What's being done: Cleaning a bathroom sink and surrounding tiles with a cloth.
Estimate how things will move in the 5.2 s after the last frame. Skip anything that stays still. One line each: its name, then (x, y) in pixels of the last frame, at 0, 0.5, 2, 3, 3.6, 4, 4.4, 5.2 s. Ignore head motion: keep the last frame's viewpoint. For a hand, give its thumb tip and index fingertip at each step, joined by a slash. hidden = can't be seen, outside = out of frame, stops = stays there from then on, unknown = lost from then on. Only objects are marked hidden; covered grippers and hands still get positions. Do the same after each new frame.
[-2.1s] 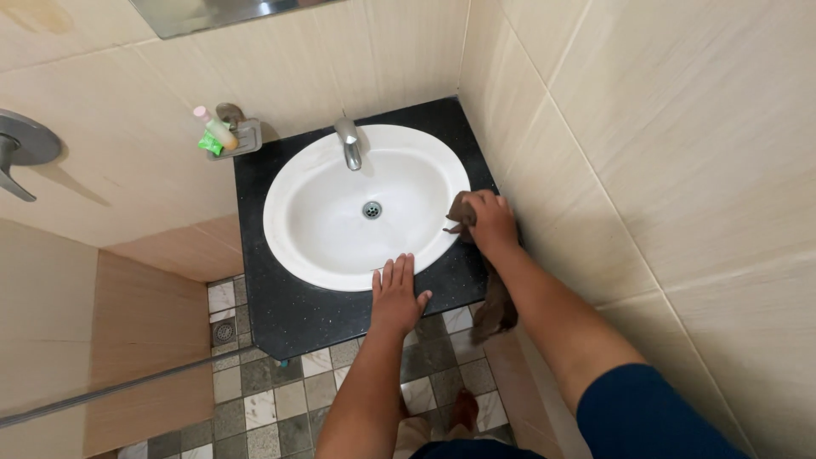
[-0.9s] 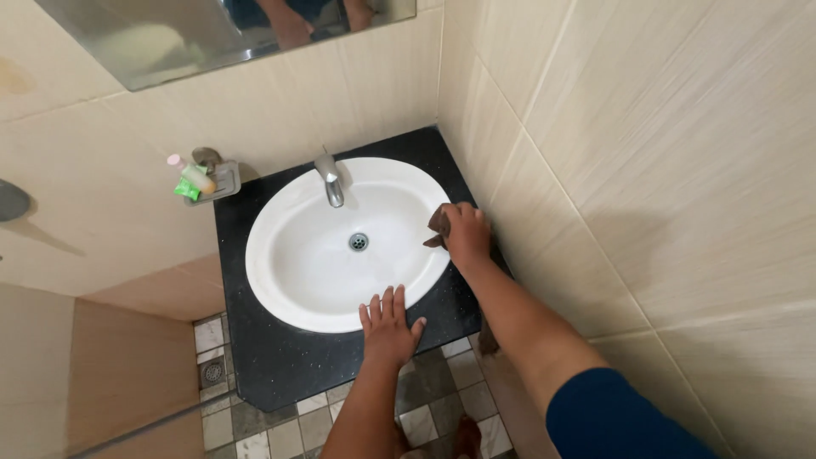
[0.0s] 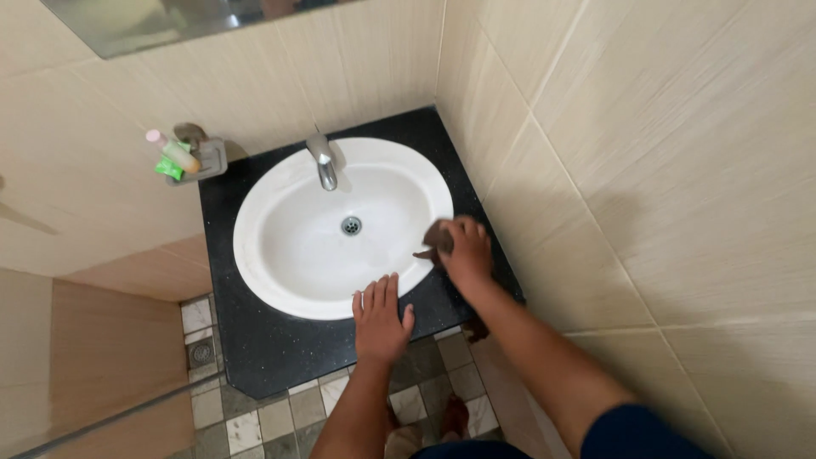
brown cleaning cloth: (437, 241) (430, 198) (422, 171) (418, 156) (405, 148) (425, 156) (435, 194) (431, 217)
left hand: (411, 308)/(395, 278) (405, 309)/(392, 278) (410, 314)/(397, 280) (416, 321)/(403, 285) (420, 320)/(407, 283) (424, 325)/(411, 287) (412, 321)/(402, 294) (438, 273)/(422, 246)
right hand: (443, 255)/(445, 231) (434, 209)/(435, 183) (431, 180)/(428, 159) (423, 162)/(424, 142) (414, 144)/(404, 133) (430, 164)/(431, 144) (440, 203)/(440, 181) (440, 229)/(435, 205)

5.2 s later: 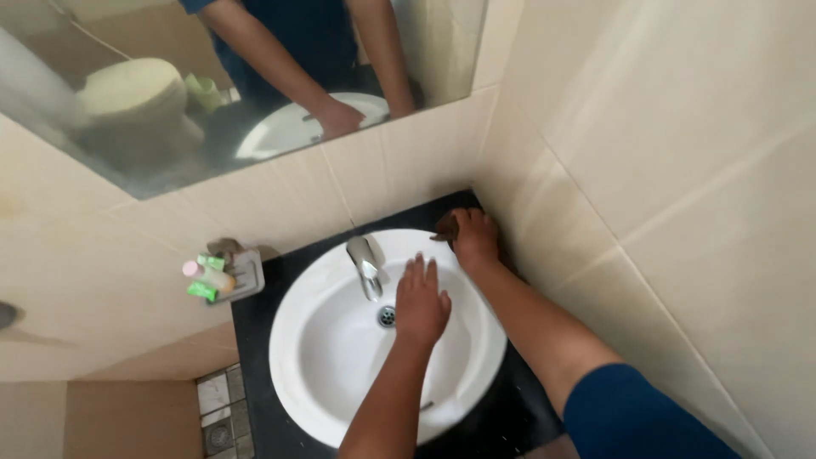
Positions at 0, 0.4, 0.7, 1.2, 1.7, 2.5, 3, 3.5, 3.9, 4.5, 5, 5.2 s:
brown cleaning cloth: (447, 228) (426, 235) (453, 237) (452, 268) (439, 252) (436, 258) (450, 266) (453, 313) (436, 332) (357, 360) (444, 339) (494, 330)
left hand: (443, 296)/(431, 263) (450, 303)/(432, 267) (447, 306)/(432, 271) (452, 311)/(440, 274) (448, 311)/(437, 272) (429, 305)/(422, 272) (436, 310)/(433, 275) (431, 352)/(432, 316) (410, 365)/(410, 328) (346, 384)/(336, 342) (393, 385)/(387, 346) (418, 393)/(414, 353)
right hand: (455, 243)/(453, 216) (439, 243)/(431, 219) (464, 249)/(460, 224) (466, 276)/(463, 252) (454, 260)/(445, 239) (451, 266)/(446, 246) (457, 290)/(458, 259) (459, 335)/(459, 305) (443, 357)/(441, 326) (368, 387)/(352, 360) (457, 356)/(451, 329) (498, 350)/(502, 322)

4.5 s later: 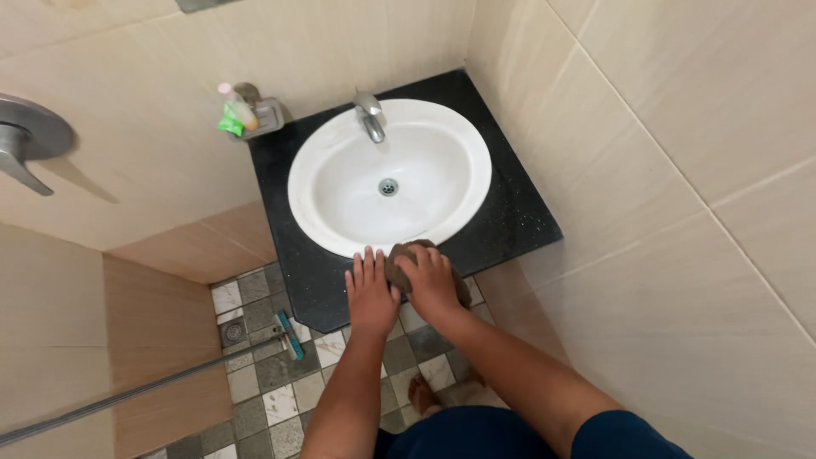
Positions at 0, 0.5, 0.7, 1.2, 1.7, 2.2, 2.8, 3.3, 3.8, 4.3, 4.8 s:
brown cleaning cloth: (402, 264) (474, 241) (517, 228) (428, 263) (453, 218) (446, 250) (418, 222) (368, 244) (373, 241) (369, 247) (343, 197)
left hand: (395, 286)/(381, 251) (437, 282)/(428, 248) (461, 286)/(452, 252) (425, 301)/(402, 272) (407, 283)/(385, 255) (365, 246)/(350, 221) (350, 232)/(343, 214) (335, 224)/(330, 201) (343, 215)/(331, 193) (331, 204)/(318, 180) (330, 200)/(320, 178)
right hand: (414, 290)/(399, 261) (488, 255)/(480, 230) (523, 246)/(524, 218) (441, 284)/(428, 259) (459, 226)/(453, 204) (375, 245)/(366, 219) (400, 218)/(399, 214) (337, 221)/(344, 206) (343, 208)/(347, 197) (345, 226)/(349, 211) (341, 172)/(357, 168)

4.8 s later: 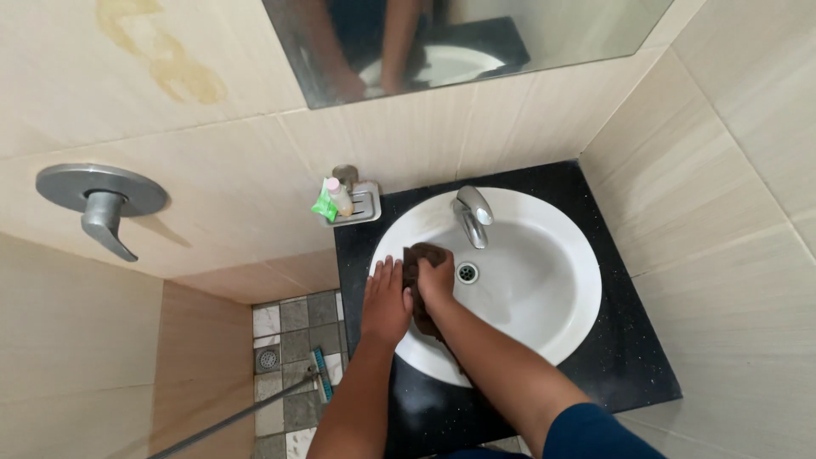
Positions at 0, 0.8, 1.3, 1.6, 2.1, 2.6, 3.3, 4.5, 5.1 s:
brown cleaning cloth: (420, 280) (420, 266) (422, 274) (433, 260) (433, 262) (440, 276) (492, 278) (448, 276) (484, 274)
left hand: (408, 290)/(399, 262) (401, 288)/(392, 260) (413, 271)/(400, 249) (413, 273)/(400, 247) (412, 271)/(399, 249) (411, 276)/(402, 251) (419, 275)/(411, 254) (414, 280)/(406, 256) (412, 282)/(405, 259)
right hand: (422, 256)/(437, 248) (426, 238)/(447, 235) (410, 256)/(428, 249) (443, 232)/(467, 232) (454, 229)/(471, 229) (414, 255)/(433, 243) (510, 284)/(509, 270) (465, 284)/(464, 264) (506, 252)/(516, 236)

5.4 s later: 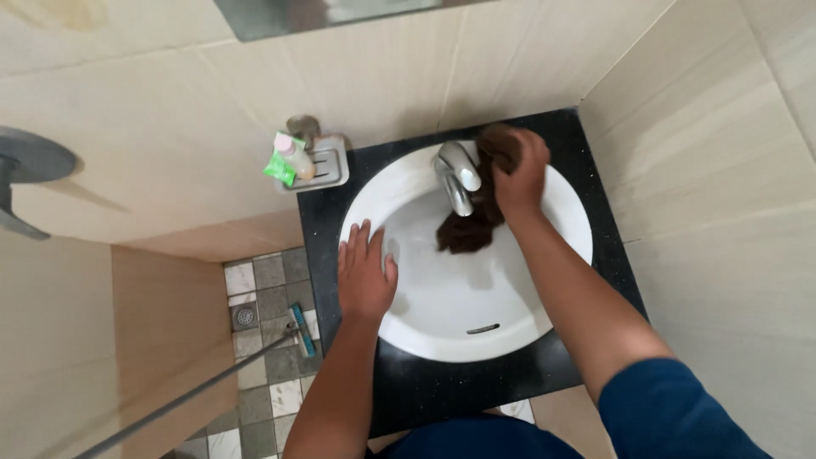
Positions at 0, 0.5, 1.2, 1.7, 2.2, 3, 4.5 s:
brown cleaning cloth: (482, 201) (501, 209) (511, 283) (434, 296) (345, 245) (384, 232) (390, 311)
left hand: (391, 256)/(382, 229) (393, 259)/(386, 233) (391, 271)/(384, 246) (373, 288)/(372, 261) (323, 317)/(313, 290) (327, 317)/(316, 292) (314, 397)/(304, 369)
right hand: (493, 162)/(505, 135) (515, 183)/(509, 151) (536, 297)/(527, 270) (439, 312)/(432, 281) (344, 253)/(323, 236) (330, 241)/(319, 232) (335, 336)/(318, 325)

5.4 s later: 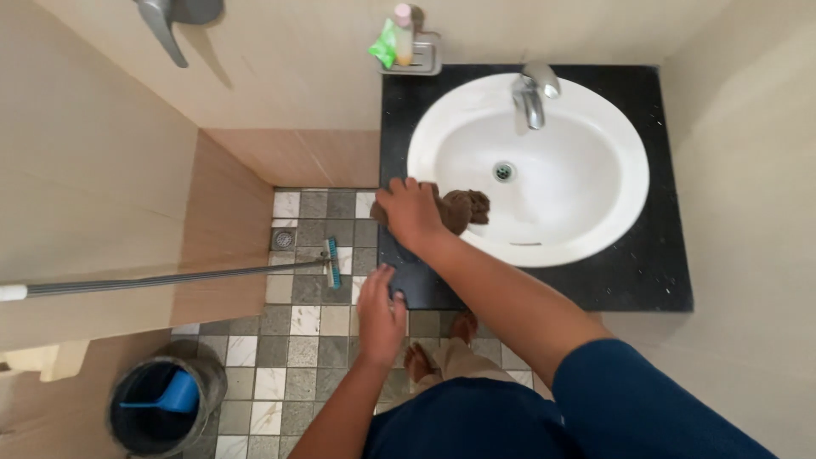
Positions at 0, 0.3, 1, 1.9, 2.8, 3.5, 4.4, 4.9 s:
brown cleaning cloth: (451, 209) (485, 241) (509, 275) (608, 292) (637, 300) (720, 274) (737, 285) (741, 283)
left hand: (397, 296)/(393, 270) (413, 286)/(413, 260) (453, 323)/(446, 298) (541, 382)/(541, 338) (502, 364)/(517, 324) (575, 343)/(579, 301) (616, 319)/(603, 277) (615, 312)/(603, 271)
right hand: (394, 218)/(384, 198) (435, 283)/(425, 255) (465, 316)/(460, 299) (604, 346)/(602, 322) (536, 323)/(533, 299) (664, 286)/(671, 269) (675, 278)/(691, 260) (677, 293)/(692, 275)

